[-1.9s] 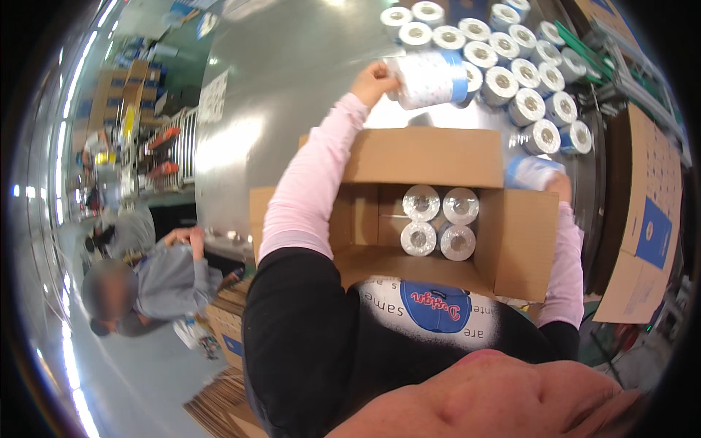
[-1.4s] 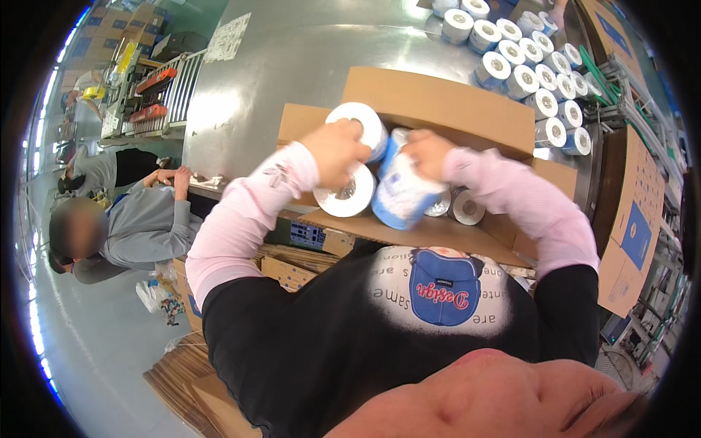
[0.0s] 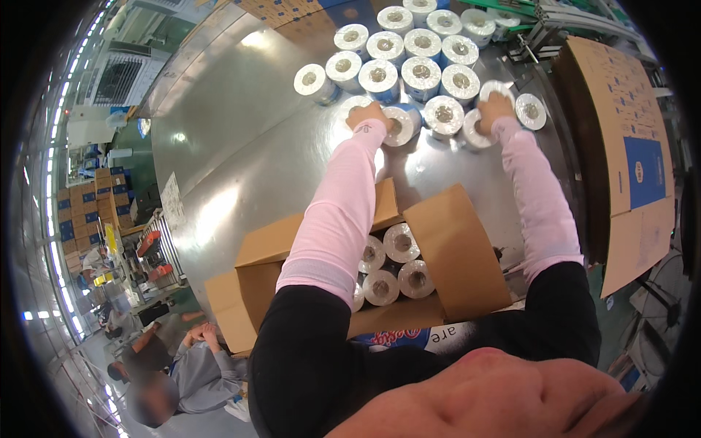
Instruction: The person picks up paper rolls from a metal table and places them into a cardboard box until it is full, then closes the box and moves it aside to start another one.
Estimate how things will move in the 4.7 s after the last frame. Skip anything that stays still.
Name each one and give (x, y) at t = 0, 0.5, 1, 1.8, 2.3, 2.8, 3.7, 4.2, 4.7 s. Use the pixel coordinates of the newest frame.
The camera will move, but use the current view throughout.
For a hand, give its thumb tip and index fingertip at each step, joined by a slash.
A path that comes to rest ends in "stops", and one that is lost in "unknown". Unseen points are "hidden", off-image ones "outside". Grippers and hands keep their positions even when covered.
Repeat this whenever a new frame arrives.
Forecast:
wrapped paper roll: (357, 113) (257, 255) (294, 287) (284, 291) stops
wrapped paper roll: (400, 125) (307, 254) (309, 324) hidden hidden hidden hidden hidden (297, 338)
wrapped paper roll: (496, 99) (502, 110) (316, 290) hidden hidden (311, 281) stops
wrapped paper roll: (479, 128) (426, 107) (332, 325) hidden hidden hidden hidden hidden (326, 326)
wrapped paper roll: (421, 78) (421, 78) (421, 78) (396, 107) (390, 98) (330, 302) hidden hidden (336, 277)
wrapped paper roll: (442, 116) (442, 116) (442, 116) (423, 141) (400, 224) (364, 328) hidden hidden (359, 311)
wrapped paper roll: (459, 51) (459, 51) (459, 51) (446, 86) (428, 134) (388, 233) (373, 246) stops
wrapped paper roll: (459, 84) (459, 84) (459, 84) (454, 126) (440, 208) (402, 334) (398, 285) stops
wrapped paper roll: (378, 80) (378, 80) (378, 80) (378, 80) (378, 80) (378, 80) (371, 84) (345, 113) (301, 150)
wrapped paper roll: (345, 71) (345, 71) (345, 71) (345, 71) (345, 71) (345, 71) (345, 71) (330, 80) (259, 199)
wrapped paper roll: (529, 112) (529, 112) (529, 112) (529, 112) (529, 112) (529, 112) (492, 93) (425, 147) (470, 127)
left hand: (395, 123)/(376, 109) (252, 279)/(256, 254) (309, 318)/(312, 300) (422, 135)/(415, 119) (356, 118)/(353, 104) (349, 316)/(348, 304) (367, 79)/(342, 83) (340, 106)/(341, 96) (255, 185)/(262, 166)
right hand: (481, 126)/(484, 111) (516, 136)/(494, 113) (333, 320)/(318, 306) (458, 111)/(445, 106) (470, 184)/(476, 178) (415, 295)/(394, 288) (478, 86)/(477, 70) (414, 146)/(419, 129) (481, 132)/(462, 130)

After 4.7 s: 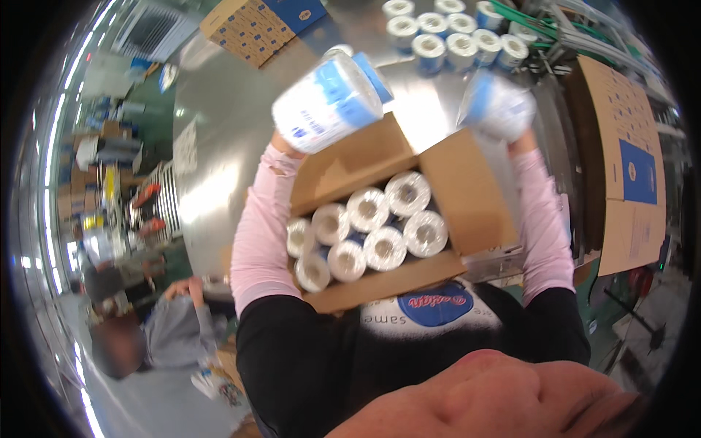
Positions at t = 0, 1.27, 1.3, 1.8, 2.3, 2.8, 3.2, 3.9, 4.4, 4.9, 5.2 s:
brown cardboard box with blue label: (378, 219) (378, 219) (378, 219) (378, 219) (378, 219) (378, 219) (378, 219) (378, 219) (353, 212) (350, 208) (368, 230)
wrapped paper roll: (428, 51) (428, 51) (428, 51) (397, 68) (403, 76) (382, 82) (349, 216) (367, 237) (367, 237) (367, 237) hidden
wrapped paper roll: (460, 50) (460, 50) (460, 50) (460, 50) (429, 109) (394, 135) (314, 200) (370, 312) (370, 312) hidden hidden
wrapped paper roll: hidden (457, 55) (457, 55) (438, 60) (452, 91) (438, 98) (412, 112) (428, 260) (435, 248) hidden hidden
wrapped paper roll: hidden (510, 68) (510, 68) (470, 56) (482, 80) (476, 182) (448, 47) (423, 221) (426, 206) hidden hidden
left hand: (313, 105)/(323, 91) (369, 67)/(363, 45) (369, 67)/(364, 45) (400, 68)/(382, 55) (418, 103)/(414, 91) (364, 89)/(362, 78) (323, 221)/(320, 200) (347, 279)/(353, 251) (265, 271)/(236, 250) (313, 238)/(286, 214) (329, 236)/(316, 212)
right hand: (507, 112)/(490, 110) (508, 78)/(500, 59) (503, 76)/(498, 57) (441, 55)/(454, 53) (455, 86)/(464, 79) (465, 188)/(465, 180) (465, 109)/(458, 83) (431, 264)/(412, 246) (430, 187)/(436, 194) (390, 164)/(386, 147) (436, 251)/(426, 240)

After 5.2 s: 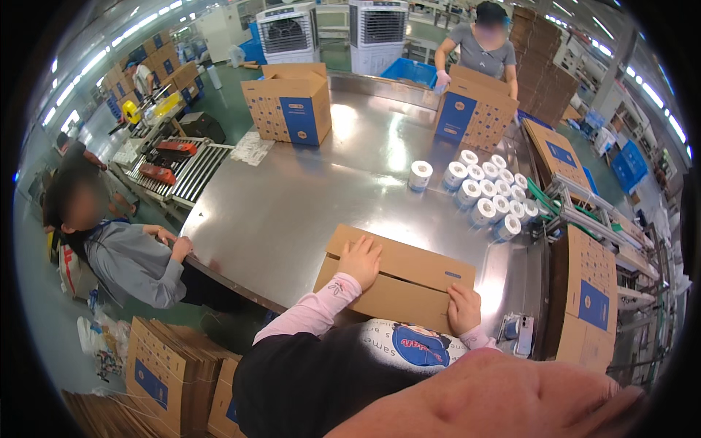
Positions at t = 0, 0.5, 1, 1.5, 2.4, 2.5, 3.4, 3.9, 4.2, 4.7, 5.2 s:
brown cardboard box with blue label: (400, 283) (378, 269) (268, 157) stops
left hand: (378, 267)/(379, 246) (311, 270)/(318, 276) (316, 238)/(316, 229) (326, 314)/(325, 311) (350, 317)/(348, 316) (350, 317)/(348, 316) (350, 317)/(349, 316) (350, 317)/(348, 316) (352, 317)/(351, 316) (358, 315)/(356, 315) (357, 318)/(357, 318)
right hand: (455, 301)/(453, 291) (440, 290)/(452, 274) (312, 258)/(314, 255) (481, 362)/(483, 362) (484, 342)/(483, 346) (483, 345)/(482, 348) (483, 345)/(482, 348) (483, 345)/(481, 347) (484, 345)/(482, 347) stops

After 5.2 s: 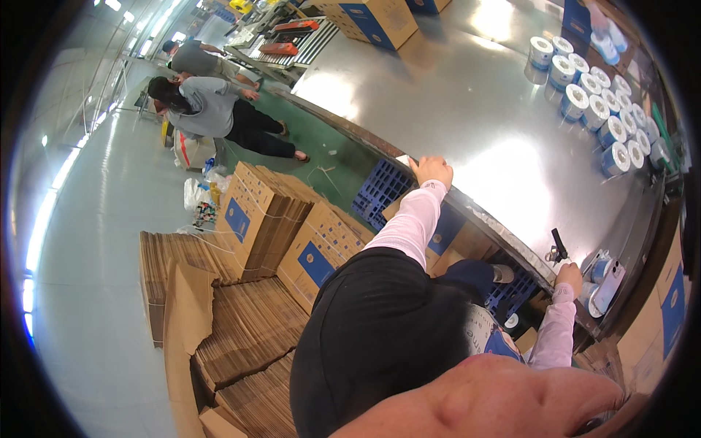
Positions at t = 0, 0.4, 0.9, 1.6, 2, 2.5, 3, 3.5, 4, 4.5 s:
right hand: (569, 264)/(569, 267) (567, 269)/(567, 273) (568, 270)/(567, 275) (569, 271)/(567, 276) (570, 270)/(567, 276) (570, 269)/(568, 274) (570, 270)/(569, 274) (565, 271)/(563, 277) stops

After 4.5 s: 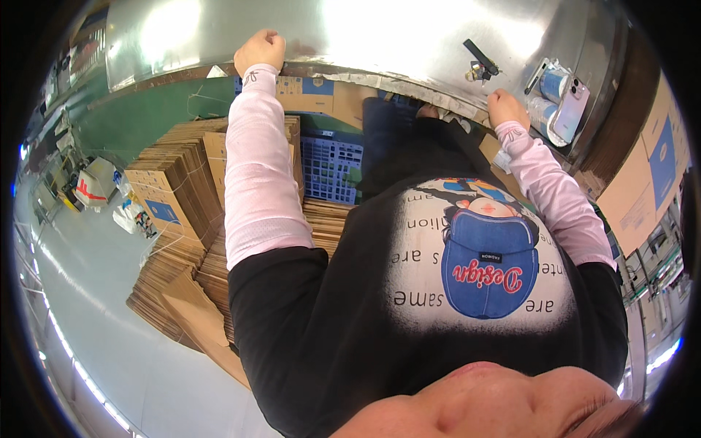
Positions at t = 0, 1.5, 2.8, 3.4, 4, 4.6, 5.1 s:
brown cardboard box with blue label: (648, 175) (648, 175) (648, 175) hidden hidden outside hidden
left hand: (274, 38)/(274, 35) (273, 37)/(272, 34) (287, 39)/(284, 40) (298, 46)/(296, 46) outside unknown
right hand: (496, 95)/(495, 96) (498, 92)/(497, 93) (510, 92)/(511, 90) (652, 185)/(655, 182) unknown

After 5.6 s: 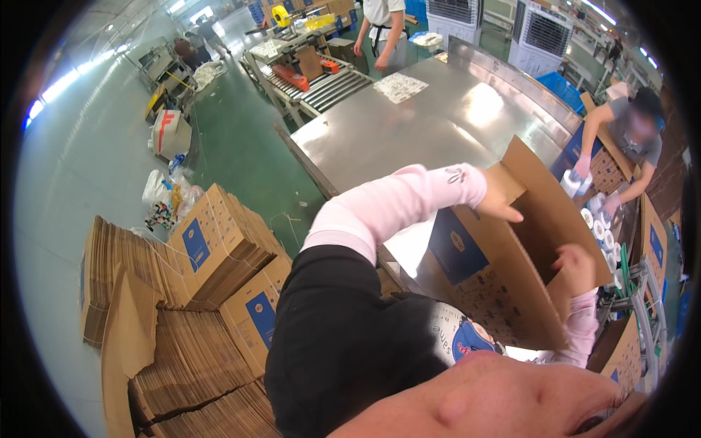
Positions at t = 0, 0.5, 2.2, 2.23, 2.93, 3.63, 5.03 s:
brown cardboard box with blue label: (515, 246) (500, 251) (495, 242) (492, 243) (481, 254) (496, 275) (476, 283)
left hand: (523, 217)/(493, 206) (494, 176)/(488, 161) (531, 343)/(527, 326) (532, 340)/(529, 326) (429, 161)/(419, 160) (466, 206)/(471, 201) (520, 224)/(507, 216)
right hand: (570, 253)/(566, 251) (525, 306)/(547, 278) (561, 283)/(577, 269) (557, 281)/(578, 267) (553, 312)/(566, 298) (569, 296)/(577, 292) (511, 273)/(519, 274)

